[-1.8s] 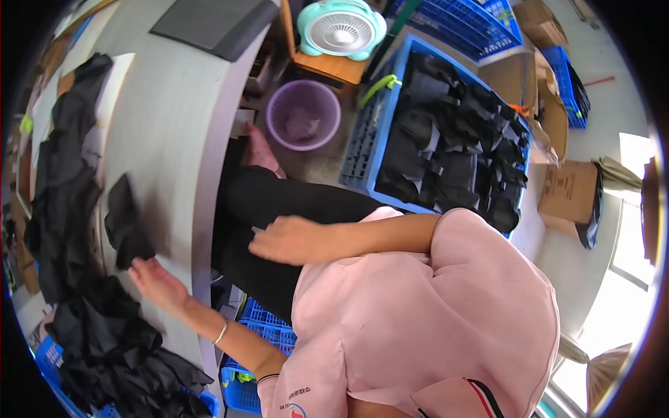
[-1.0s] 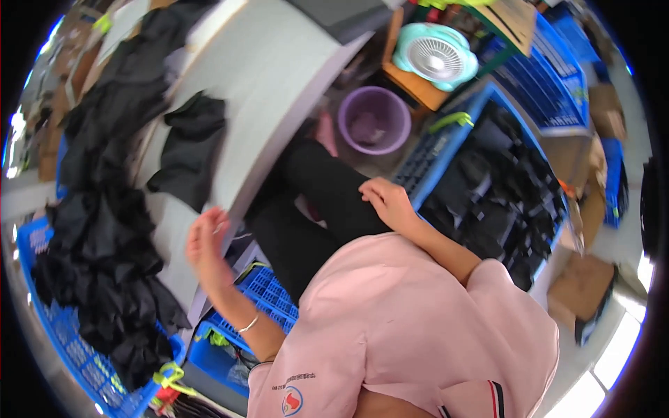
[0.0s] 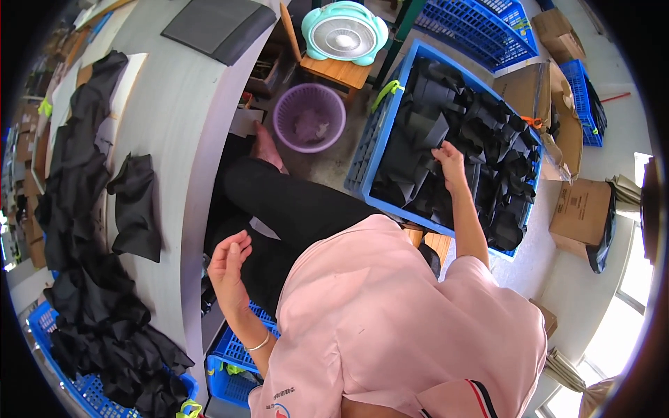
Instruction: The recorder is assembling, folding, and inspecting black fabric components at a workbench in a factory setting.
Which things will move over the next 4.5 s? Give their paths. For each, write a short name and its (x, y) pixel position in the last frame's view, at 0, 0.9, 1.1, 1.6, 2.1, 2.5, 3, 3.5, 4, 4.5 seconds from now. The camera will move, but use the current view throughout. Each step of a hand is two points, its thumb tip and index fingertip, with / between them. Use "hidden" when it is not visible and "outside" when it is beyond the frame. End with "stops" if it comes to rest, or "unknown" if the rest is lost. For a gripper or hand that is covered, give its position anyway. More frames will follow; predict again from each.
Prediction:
black fabric pouch with strap: (414, 155) (248, 207) (261, 208) (298, 242) (275, 204) (273, 203) (285, 197) (419, 170) (396, 176) hidden
left hand: (234, 243)/(239, 234) (240, 229)/(249, 208) (263, 227)/(274, 218) (206, 219)/(249, 185) (247, 235)/(241, 212) (240, 229)/(249, 209) (262, 196)/(287, 193) (287, 196)/(302, 185) (225, 218)/(231, 207) (132, 244)/(119, 232)
right hand: (432, 152)/(431, 144) (311, 199)/(302, 170) (305, 184)/(298, 176) (306, 207)/(308, 187) (349, 174)/(330, 162) (318, 178)/(305, 181) (325, 170)/(310, 169) (433, 171)/(431, 170) (420, 148)/(425, 146) (183, 261)/(169, 264)

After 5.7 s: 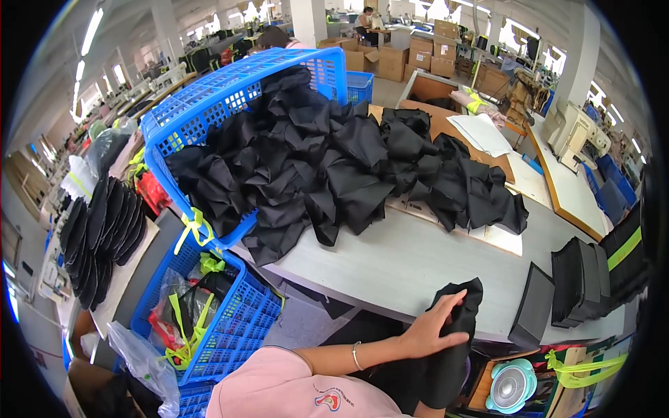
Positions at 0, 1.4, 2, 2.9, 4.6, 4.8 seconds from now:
black fabric pouch with strap: (452, 340) (418, 309) (399, 353) (387, 334) (401, 331) (393, 331)
left hand: (466, 337)/(464, 294) (427, 270)/(427, 270) (416, 317)/(422, 316) (442, 342)/(453, 311) (422, 331)/(432, 310) (411, 333)/(420, 315)
right hand: (427, 374)/(430, 365) (431, 346)/(439, 336) (435, 348)/(419, 342) (435, 351)/(427, 345) (447, 339)/(460, 328) (452, 331)/(460, 320)

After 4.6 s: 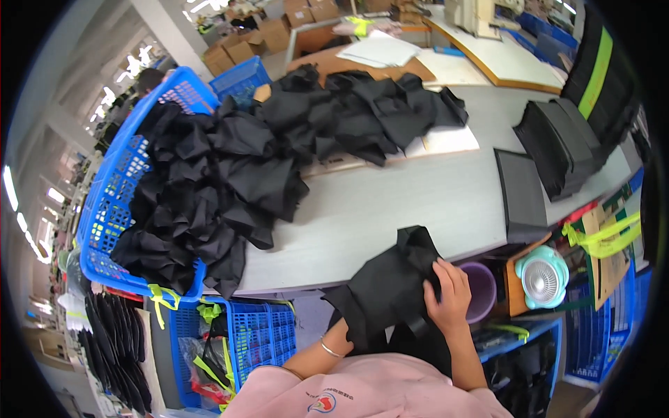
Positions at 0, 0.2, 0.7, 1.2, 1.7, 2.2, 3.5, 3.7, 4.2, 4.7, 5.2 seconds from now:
black fabric pouch with strap: (387, 287) (379, 291) (372, 281) (411, 207) (411, 207) (415, 206) (409, 202) stops
flat dark gray insert panel: (522, 193) (522, 193) (522, 193) (522, 193) (522, 193) (522, 193) (522, 193) (522, 189) (394, 254) (376, 286) (420, 292)
left hand: (400, 284)/(399, 257) (391, 290)/(393, 266) (371, 277)/(375, 258) (376, 284)/(386, 269) (286, 405)/(275, 399) (397, 238)/(391, 225) (374, 264)/(365, 246) (384, 270)/(381, 255) (406, 288)/(419, 253) (386, 304)/(404, 285) (393, 265)/(389, 249)
right hand: (432, 279)/(438, 264) (433, 269)/(434, 255) (428, 287)/(432, 283) (462, 187)/(468, 174) (415, 247)/(423, 231) (415, 257)/(416, 249) (504, 191)/(513, 189) (514, 188)/(520, 188) (430, 309)/(430, 306) (412, 315)/(419, 313) (433, 317)/(439, 302)

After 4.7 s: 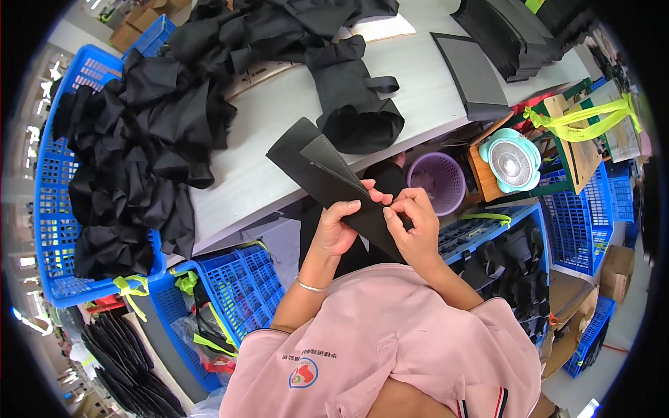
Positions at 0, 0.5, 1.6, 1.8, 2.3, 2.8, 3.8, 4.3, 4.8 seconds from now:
black fabric pouch with strap: (350, 96) (350, 96) (404, 129) (402, 133) (404, 131) (398, 123) (365, 120) (377, 136) (371, 180)
flat dark gray insert panel: (337, 186) (389, 187) (411, 199) (412, 203) hidden hidden hidden hidden hidden
left hand: (354, 206)/(369, 181) (351, 164)/(342, 147) (395, 196)/(382, 154) (388, 198)/(396, 161) (390, 204)/(380, 162) (372, 196)/(361, 165) (372, 186)/(374, 175) (391, 209)/(394, 200) (352, 186)/(361, 182)
right hand: (387, 213)/(394, 209) (410, 214)/(412, 196) (419, 149)/(405, 137) (419, 162)/(406, 151) (408, 156)/(397, 146) (382, 168)/(399, 147) (362, 176)/(362, 163) (373, 198)/(374, 191) (375, 239)/(369, 228)

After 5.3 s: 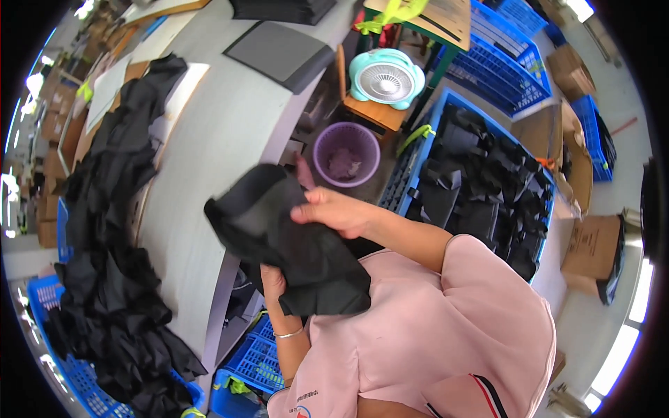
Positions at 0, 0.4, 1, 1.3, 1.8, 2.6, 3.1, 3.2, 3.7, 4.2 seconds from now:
black fabric pouch with strap: (287, 242) (424, 156) (444, 157) (444, 157) (444, 157) hidden hidden hidden hidden hidden
black fabric pouch with strap: hidden hidden (124, 174) (124, 174) (175, 196) (217, 201) (281, 221) (285, 233) (310, 236) (326, 214)
left hand: (279, 252)/(281, 238) (352, 257)/(355, 249) (218, 218)/(211, 211) (140, 215)/(130, 209) (154, 247)/(150, 242) (278, 213)/(273, 211) (332, 243)/(284, 227) (311, 240)/(239, 228) (370, 271)/(302, 254) (353, 246)/(355, 242)
right hand: (292, 206)/(286, 212) (449, 131)/(448, 140) (383, 166)/(379, 153) (326, 224)/(312, 215) (292, 220)/(274, 196) (250, 226)/(238, 213) (244, 238)/(226, 222) (247, 253)/(227, 235) (274, 280)/(248, 258) (307, 236)/(287, 221)

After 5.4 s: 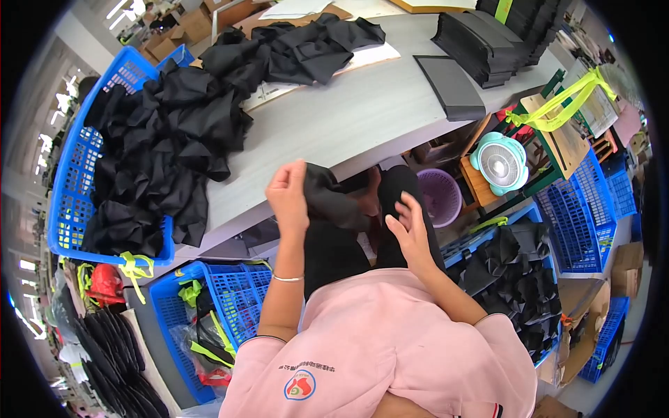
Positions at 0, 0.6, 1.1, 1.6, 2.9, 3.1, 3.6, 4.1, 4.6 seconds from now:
black fabric pouch with strap: (332, 199) (358, 264) (408, 280) (424, 284) (385, 222) (365, 198) (338, 198) (315, 202) (320, 188)
left hand: (300, 164)/(306, 168) (329, 210)/(336, 213) (381, 266)/(390, 255) (378, 298)/(390, 286) (382, 253)/(388, 235) (372, 227)/(374, 209) (345, 199)/(344, 183) (325, 227)/(317, 204) (335, 224)/(339, 201)
right hand: (386, 220)/(396, 200) (368, 240)/(361, 247) (354, 231)/(355, 232) (351, 246)/(353, 246) (343, 249)/(340, 232) (362, 233)/(359, 224) (366, 160)/(369, 148) (340, 165)/(340, 162) (330, 112)/(323, 111)

